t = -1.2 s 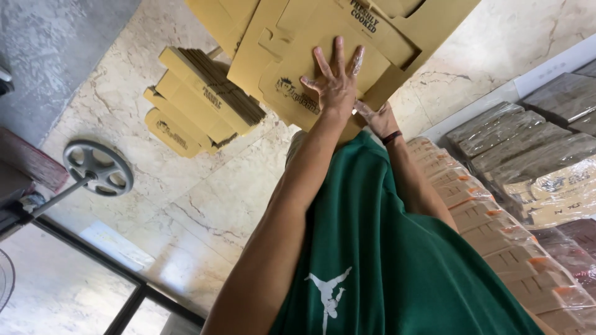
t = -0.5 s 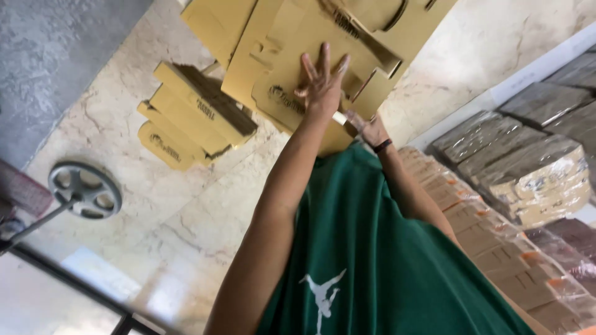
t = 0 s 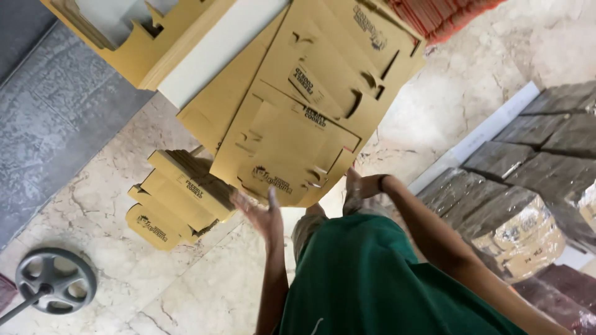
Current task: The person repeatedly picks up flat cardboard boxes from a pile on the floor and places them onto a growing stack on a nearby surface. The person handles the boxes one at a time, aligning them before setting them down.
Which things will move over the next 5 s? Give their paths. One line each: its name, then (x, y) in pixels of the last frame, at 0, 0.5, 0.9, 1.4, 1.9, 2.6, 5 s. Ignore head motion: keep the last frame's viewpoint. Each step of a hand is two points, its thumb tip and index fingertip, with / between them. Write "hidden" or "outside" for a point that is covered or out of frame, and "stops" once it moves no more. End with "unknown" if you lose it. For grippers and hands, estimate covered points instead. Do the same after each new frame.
die-cut cardboard sheet frame: (321, 100) (323, 87) (335, 89) (329, 91) (323, 99) (319, 93) (335, 94)
left hand: (281, 186)/(245, 189) (283, 192)/(287, 202) (256, 204)/(251, 208) (269, 204)/(265, 206) (270, 204)/(270, 208) (271, 197)/(275, 206) (257, 180)/(254, 184)
right hand: (361, 190)/(352, 187) (390, 23)/(396, 21) (397, 22)/(398, 15) (402, 18)/(403, 7) (390, 35)/(389, 22) (394, 22)/(398, 2) unknown

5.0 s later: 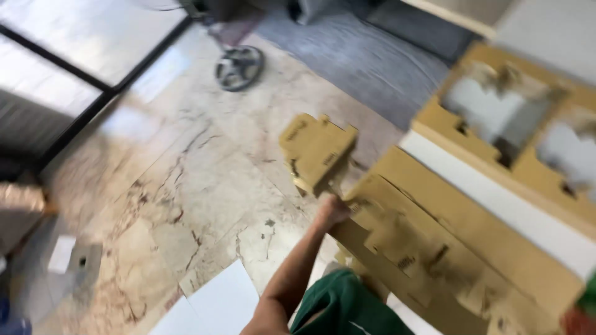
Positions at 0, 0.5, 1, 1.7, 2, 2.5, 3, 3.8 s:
die-cut cardboard sheet frame: (447, 274) (466, 260) (457, 265) (578, 124) (544, 127) (542, 128) stops
left hand: (351, 209)/(345, 208) (368, 168)/(362, 164) (355, 177)/(351, 169) (455, 47)/(460, 35) (443, 81)/(443, 67) (434, 139)/(470, 108) (431, 134)/(456, 124) (439, 141)/(475, 101)

